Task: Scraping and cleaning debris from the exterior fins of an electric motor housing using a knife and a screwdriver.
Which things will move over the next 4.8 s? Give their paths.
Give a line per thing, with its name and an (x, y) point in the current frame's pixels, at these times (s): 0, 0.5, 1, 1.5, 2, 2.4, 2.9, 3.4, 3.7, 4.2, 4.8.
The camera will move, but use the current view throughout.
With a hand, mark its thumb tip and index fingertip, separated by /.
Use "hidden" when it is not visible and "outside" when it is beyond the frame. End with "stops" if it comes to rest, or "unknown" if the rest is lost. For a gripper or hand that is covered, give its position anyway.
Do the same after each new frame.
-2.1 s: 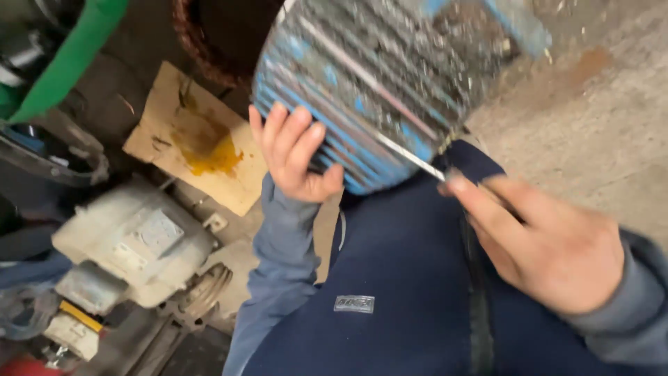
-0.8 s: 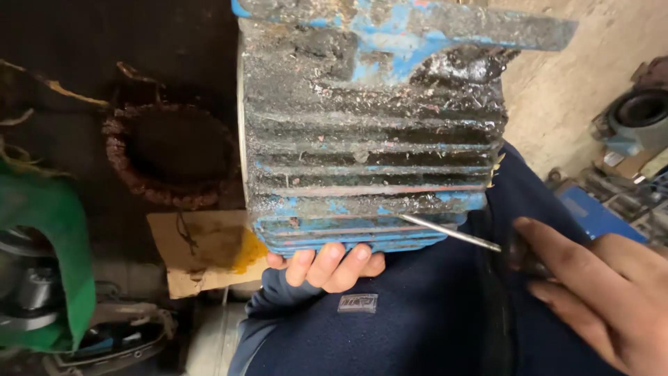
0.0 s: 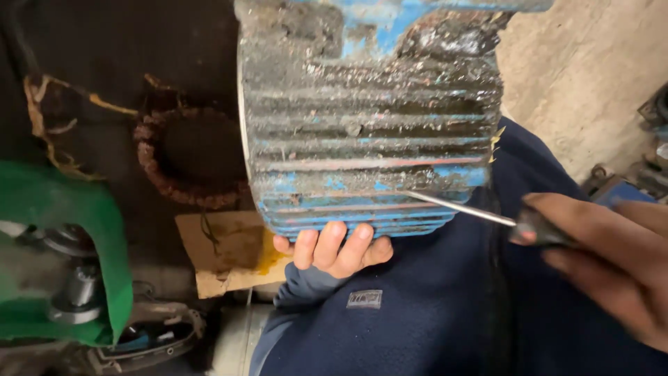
blue finned motor housing: (367, 104) (387, 107) (373, 116) (386, 111) (395, 103) (390, 101) (387, 103) (391, 105) (392, 104) (391, 99) (393, 95)
flathead screwdriver: (517, 225) (509, 225) (463, 234) (500, 232) (464, 216) (489, 215) (466, 222) (435, 231) (437, 236) (454, 217) (434, 210)
left hand: (384, 251)/(381, 233) (389, 243)/(380, 226) (369, 244)/(364, 227) (380, 237)/(376, 222) (392, 231)/(382, 214) (386, 233)/(378, 217) (378, 227)/(369, 213) (378, 230)/(373, 221) (385, 234)/(379, 222) (386, 225)/(378, 213) (388, 229)/(381, 216)
right hand: (559, 255)/(537, 200) (550, 258)/(528, 204) (537, 267)/(512, 206) (549, 276)/(501, 227) (508, 245)/(491, 195) (524, 263)/(485, 219) (506, 258)/(480, 190) (473, 257)/(457, 209) (488, 262)/(477, 215) (494, 247)/(476, 186) (474, 241)/(459, 182)

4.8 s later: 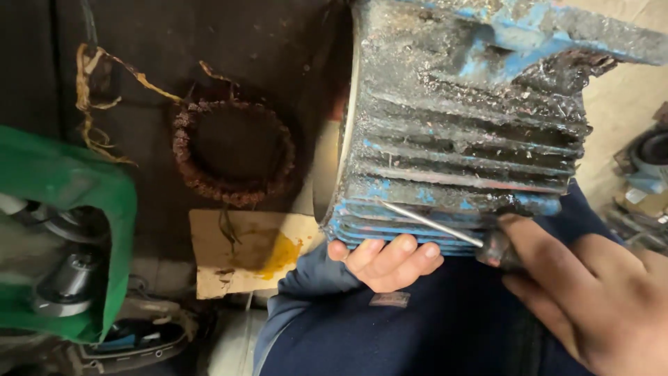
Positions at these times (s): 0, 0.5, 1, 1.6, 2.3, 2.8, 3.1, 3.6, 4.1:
blue finned motor housing: (462, 125) (473, 129) (478, 127) (555, 148) (519, 164) (410, 181) (418, 157) (401, 142) (401, 147)
flathead screwdriver: (482, 244) (461, 236) (468, 224) (554, 196) (643, 168) (622, 268) (616, 292) (447, 305) (558, 357)
left hand: (436, 260)/(439, 250) (444, 260)/(443, 248) (443, 255)/(440, 245) (474, 246)/(484, 247) (511, 235)/(468, 236) (445, 202)/(413, 250) (461, 196)/(405, 228) (472, 196)/(415, 210) (463, 199)/(409, 218)
right hand: (518, 278)/(520, 224) (513, 272)/(511, 221) (509, 257)/(512, 208) unknown

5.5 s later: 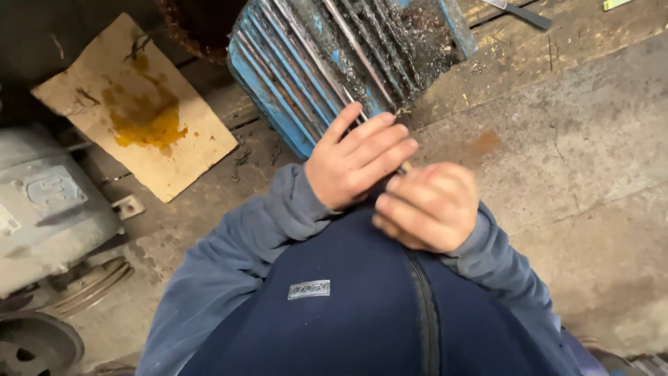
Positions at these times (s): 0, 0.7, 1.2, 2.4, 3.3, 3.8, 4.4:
flathead screwdriver: (388, 148) (379, 105) (380, 112) (378, 127) (379, 116) (358, 88) (371, 103)
left hand: (390, 165)/(408, 139) (401, 135)/(399, 115) (405, 123)/(399, 119) (412, 132)/(401, 128) (414, 125)/(400, 122) (394, 113)/(385, 95) (397, 119)/(398, 99)
right hand: (375, 214)/(384, 197) (442, 252)/(426, 204) (439, 258)/(425, 200) (445, 272)/(415, 225) (441, 261)/(421, 215) (412, 232)/(411, 188) (457, 256)/(418, 220)

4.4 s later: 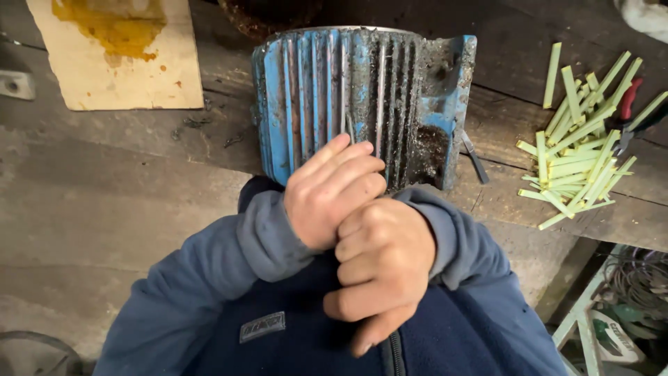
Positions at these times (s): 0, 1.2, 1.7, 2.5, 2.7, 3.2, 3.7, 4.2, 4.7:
flathead screwdriver: (357, 167) hidden (348, 199) (346, 194) (346, 193) (345, 160) (347, 177) stops
left hand: (366, 189)/(377, 174) (363, 196)/(367, 182) (362, 211)/(365, 202) (356, 190)/(363, 173) (364, 215)/(363, 205) (361, 204)/(362, 179) (358, 199)/(359, 177) (356, 196)/(359, 164) (358, 205)/(362, 174)
right hand: (363, 352)/(342, 296) (367, 344)/(343, 288) (357, 368)/(342, 315) (332, 292)/(338, 282) (344, 367)/(318, 314) (339, 337)/(323, 291) (353, 345)/(350, 297) (354, 336)/(331, 286) (383, 368)/(349, 302)

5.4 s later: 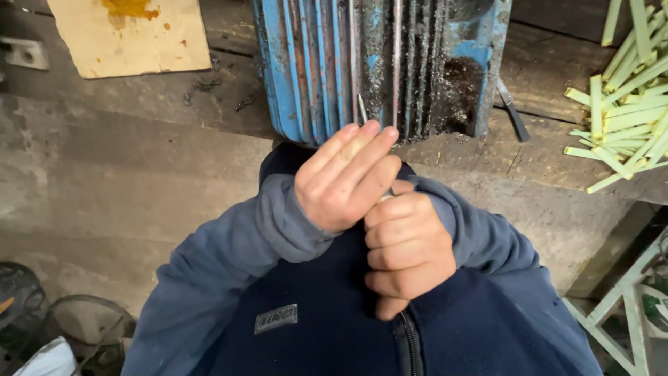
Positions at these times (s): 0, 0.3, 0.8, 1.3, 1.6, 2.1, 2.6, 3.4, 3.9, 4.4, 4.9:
flathead screwdriver: (382, 178) (382, 156) (386, 137) (385, 122) (391, 152) (406, 201) (401, 193) (400, 216) (389, 236) (404, 293) (404, 274)
left hand: (392, 167)/(388, 153) (392, 145)/(393, 130) (390, 138)/(401, 118) (396, 122)/(408, 94) (402, 146)/(408, 125) (408, 185)/(414, 169) (413, 191)/(410, 170) (395, 228)/(415, 219) (383, 258)/(396, 253) (362, 253)/(371, 246) (286, 205)/(317, 191)
right hand: (385, 313)/(369, 273) (404, 295)/(391, 259) (402, 273)/(396, 241) (412, 234)/(405, 218) (438, 305)/(417, 250) (413, 346)/(408, 297) (424, 345)/(399, 297) (377, 326)/(394, 315) (369, 341)/(360, 319) outside unknown

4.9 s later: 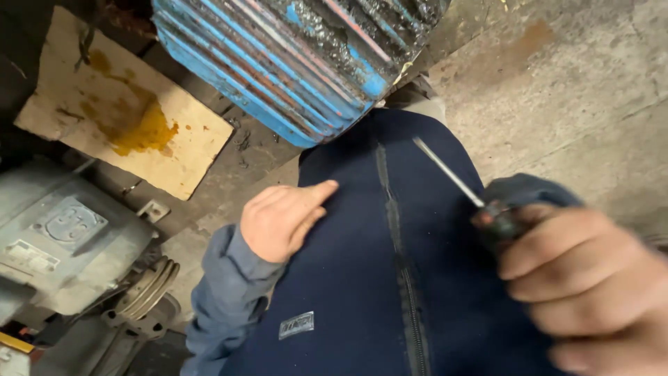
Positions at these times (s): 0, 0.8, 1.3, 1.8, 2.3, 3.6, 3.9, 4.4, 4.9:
blue finned motor housing: (303, 50) (303, 50) (303, 50) (303, 50) (303, 50) (303, 50) (303, 50) (303, 50) (337, 9)
flathead screwdriver: (468, 217) (418, 191) (423, 187) (425, 188) (413, 179) (292, 216) (196, 194) (157, 153) (157, 153)
left hand: (328, 214)/(338, 187) (414, 188)/(429, 155) (411, 171)/(436, 154) (411, 187)/(442, 157) (397, 178)/(432, 146) (302, 206)/(295, 193) (229, 171)/(209, 166) (187, 129)/(153, 115) (213, 62)/(201, 42)

